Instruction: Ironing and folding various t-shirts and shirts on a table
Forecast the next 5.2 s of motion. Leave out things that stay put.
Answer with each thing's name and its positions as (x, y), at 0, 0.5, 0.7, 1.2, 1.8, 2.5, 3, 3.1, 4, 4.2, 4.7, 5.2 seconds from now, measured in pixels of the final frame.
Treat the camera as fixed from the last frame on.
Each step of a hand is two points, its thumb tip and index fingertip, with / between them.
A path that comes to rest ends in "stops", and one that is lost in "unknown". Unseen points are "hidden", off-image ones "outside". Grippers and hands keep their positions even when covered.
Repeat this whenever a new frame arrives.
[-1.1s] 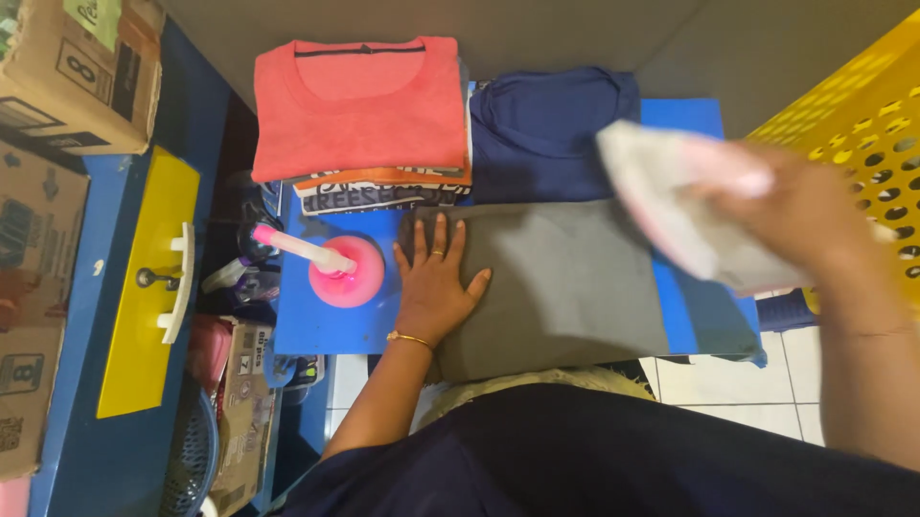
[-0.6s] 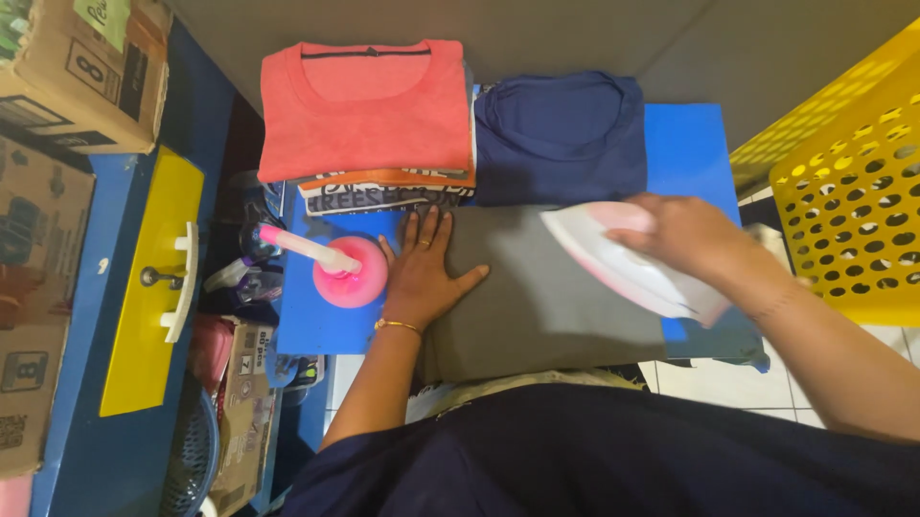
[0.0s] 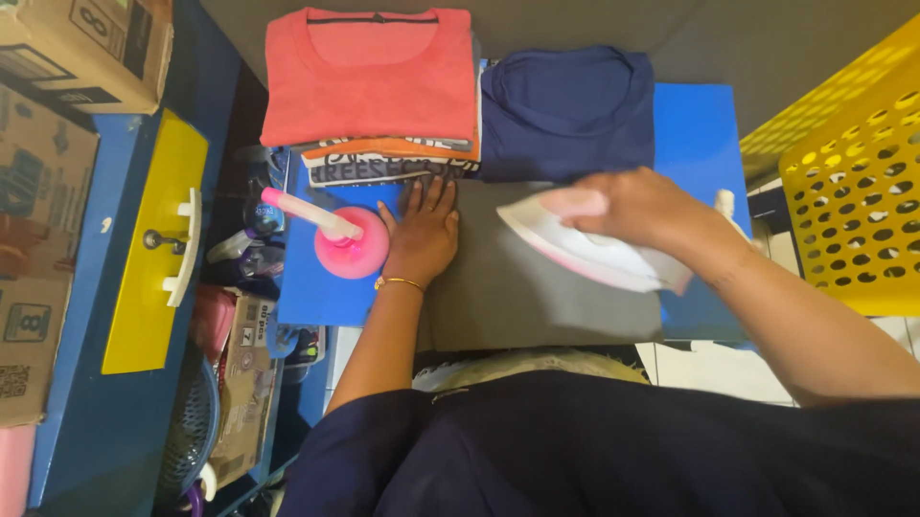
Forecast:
pink and white iron: (597, 241) (607, 271) (639, 259) (626, 233) (592, 244) (617, 249) (595, 278) (632, 267) (731, 243) (716, 207) (716, 186) (716, 186)
left hand: (453, 214)/(452, 188) (459, 211)/(447, 186) (460, 212)/(447, 185) (459, 214)/(448, 187) (452, 214)/(446, 187) (448, 216)/(446, 190) (458, 215)/(446, 186) (459, 215)/(446, 186) (468, 212)/(441, 182) (467, 213)/(442, 182) (526, 246)/(506, 206) (521, 251)/(498, 211)
right hand: (570, 229)/(568, 200) (595, 273)/(595, 239) (625, 239)/(631, 207) (608, 212)/(608, 184) (575, 234)/(567, 205) (597, 235)/(593, 204) (592, 280)/(588, 247) (616, 260)/(620, 228) (714, 201)/(745, 200) (696, 156)/(738, 141) (548, 231)/(552, 200) (604, 256)/(637, 225)

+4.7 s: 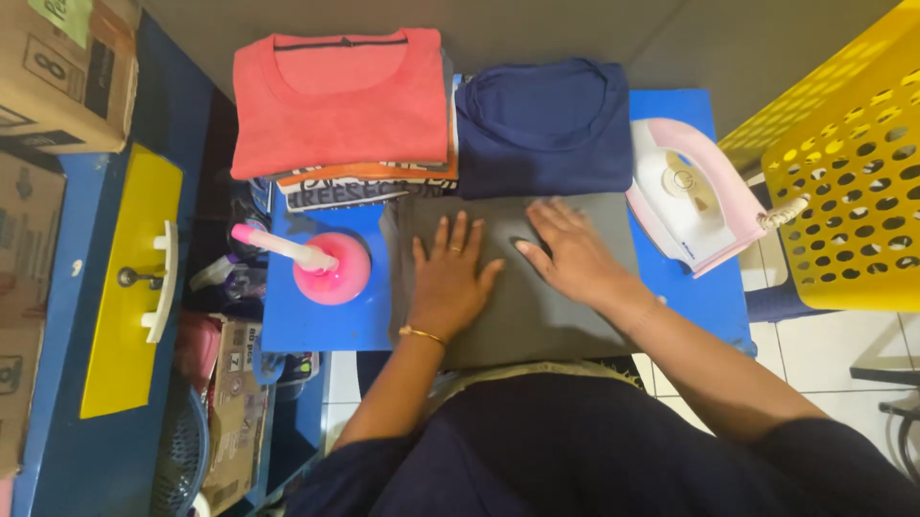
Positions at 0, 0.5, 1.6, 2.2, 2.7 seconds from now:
gray t-shirt with red print: (515, 279) (515, 279) (481, 275) (532, 280) (533, 278)
left hand: (505, 263)/(485, 222) (501, 267)/(477, 227) (451, 311)/(443, 263) (463, 259)/(480, 230) (457, 252)/(436, 243)
right hand: (527, 245)/(531, 213) (585, 267)/(618, 234) (432, 297)/(440, 217) (566, 285)/(571, 257) (581, 226)/(587, 209)

